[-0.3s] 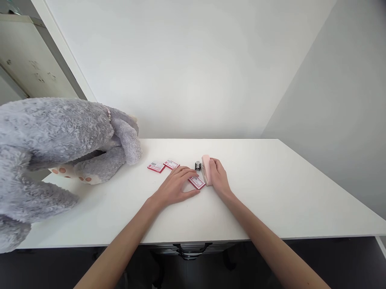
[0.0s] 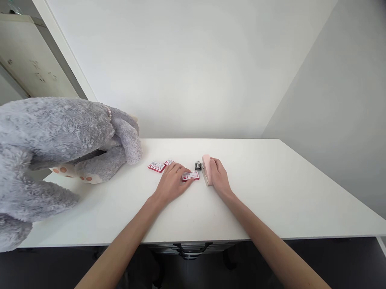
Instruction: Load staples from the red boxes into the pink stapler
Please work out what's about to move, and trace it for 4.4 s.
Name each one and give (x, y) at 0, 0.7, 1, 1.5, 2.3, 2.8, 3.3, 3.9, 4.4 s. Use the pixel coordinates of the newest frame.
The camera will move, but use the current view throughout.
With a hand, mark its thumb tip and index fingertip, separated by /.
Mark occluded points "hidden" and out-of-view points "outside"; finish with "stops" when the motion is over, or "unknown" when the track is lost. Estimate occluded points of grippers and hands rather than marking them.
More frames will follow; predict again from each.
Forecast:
pink stapler: (207, 169) (207, 170) (207, 170) (202, 171) (201, 169) (198, 170) (196, 170) (197, 171) (196, 174)
red and white staple box: (157, 166) (157, 166) (149, 170) stops
red and white staple box: (191, 176) (175, 168) (171, 170) (162, 175) stops
small black staple remover: (198, 165) (198, 165) (198, 165) (188, 166) (162, 164) stops
left hand: (193, 178)/(191, 174) (176, 170)/(176, 167) (175, 170)/(175, 161) (190, 180)/(198, 168) (177, 171)/(171, 162) (188, 172)/(189, 165) (192, 174)/(192, 174) (194, 175)/(192, 177) (198, 181)/(193, 181)
right hand: (212, 159)/(207, 161) (209, 161)/(207, 160) (209, 161)/(207, 160) (202, 164)/(200, 161) (197, 168)/(200, 162) (195, 172)/(194, 167) (194, 172)/(192, 167) (196, 170)/(192, 166) (198, 167)/(192, 163)

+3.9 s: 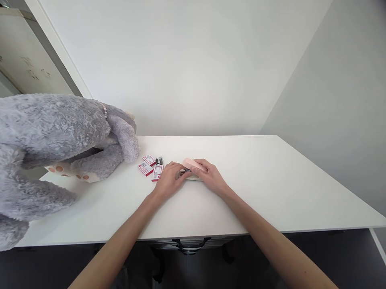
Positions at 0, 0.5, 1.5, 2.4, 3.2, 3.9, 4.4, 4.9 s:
strip of metal staples: hidden hidden hidden hidden hidden hidden (211, 163) (218, 158)
left hand: (192, 172)/(190, 175) (195, 178)/(191, 178) (195, 182)/(193, 177) (187, 170)/(184, 165) (184, 168)/(182, 164) stops
right hand: (193, 167)/(190, 163) (195, 164)/(189, 161) (219, 156)/(222, 155) (215, 162)/(208, 163) (214, 167)/(201, 165) (211, 165)/(203, 164) (212, 164)/(207, 164) (216, 161)/(221, 157)

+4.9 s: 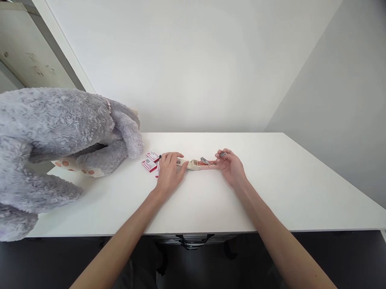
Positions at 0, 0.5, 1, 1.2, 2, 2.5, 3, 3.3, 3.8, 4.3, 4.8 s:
pink stapler: (197, 165) (193, 166) (205, 161) stops
red and white staple box: (157, 171) hidden hidden hidden (170, 158) (192, 169) (187, 169) (189, 173) (188, 167) (188, 166) (182, 167)
strip of metal staples: (223, 154) (209, 164) (204, 173) (203, 173) hidden hidden hidden hidden hidden hidden hidden
left hand: (186, 162)/(185, 159) (162, 161)/(167, 153) (170, 162)/(168, 155) (171, 163)/(170, 155) (174, 156)/(173, 149) (199, 174)/(198, 161) (195, 169)/(193, 159) (198, 173)/(192, 164) (194, 169)/(189, 167) (195, 166)/(194, 168) (184, 154)/(187, 163)
right hand: (221, 157)/(225, 154) (211, 170)/(208, 163) (207, 178)/(201, 174) (206, 178)/(199, 174) (199, 172)/(196, 171) (199, 162)/(205, 175) (199, 162)/(210, 176) (201, 160)/(195, 168) (203, 159)/(199, 164) (198, 164)/(193, 167) (197, 164)/(195, 166)

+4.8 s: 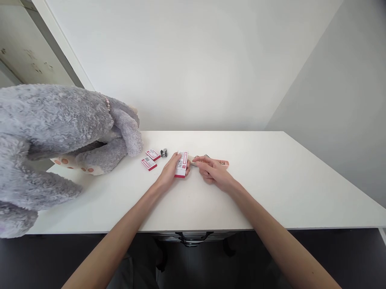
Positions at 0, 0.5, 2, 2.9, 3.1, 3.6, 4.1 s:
red and white staple box: (182, 165) (193, 163) (180, 156) (184, 162) (191, 166) (188, 163) (188, 158)
left hand: (183, 153)/(186, 161) (193, 164)/(201, 158) (172, 153)/(178, 153) (178, 157)/(183, 159) (187, 160)/(190, 162) (185, 158)/(188, 160) (183, 154)/(187, 157)
right hand: (197, 162)/(194, 164) (191, 169)/(200, 176) (204, 167)/(202, 157) (207, 156)/(205, 150) (201, 161)/(201, 152) (196, 164)/(196, 157) (203, 155)/(197, 154)

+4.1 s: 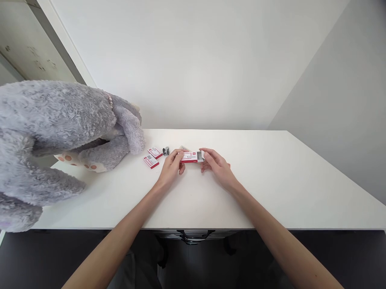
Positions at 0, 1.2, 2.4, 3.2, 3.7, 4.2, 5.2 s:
red and white staple box: (190, 157) (172, 151) hidden (157, 165) stops
left hand: (185, 152)/(189, 155) (169, 146)/(170, 148) (169, 158)/(165, 150) (184, 155)/(177, 148) (181, 147)/(175, 145) (184, 144)/(184, 146) (194, 153)/(193, 161)
right hand: (205, 153)/(199, 152) (197, 165)/(193, 160) (194, 170)/(190, 169) (210, 167)/(211, 165) (205, 156)/(205, 155) (205, 155)/(205, 153) (208, 149)/(208, 147)

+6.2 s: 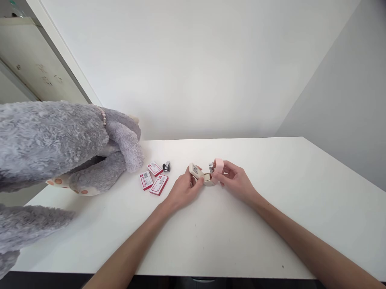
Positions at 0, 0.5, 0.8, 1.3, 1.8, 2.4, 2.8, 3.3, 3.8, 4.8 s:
pink stapler: (209, 173) (206, 171) (203, 172) (203, 169) (206, 168) (204, 169) (195, 163) (175, 157) (173, 164) (173, 164)
left hand: (203, 178)/(202, 175) (202, 174)/(203, 176) (203, 177)/(198, 186) (201, 173)/(192, 161) (198, 174)/(191, 159) (201, 180)/(202, 170) (199, 177)/(202, 161) (183, 173)/(182, 154) (202, 183)/(207, 167) (208, 186)/(218, 180)
right hand: (213, 173)/(212, 168) (213, 171)/(207, 167) (211, 175)/(205, 171) (211, 174)/(207, 171) (213, 173)/(211, 170) (210, 178)/(208, 172) (208, 185)/(201, 174) (209, 183)/(203, 178) (209, 182)/(204, 180) (209, 182)/(205, 186)

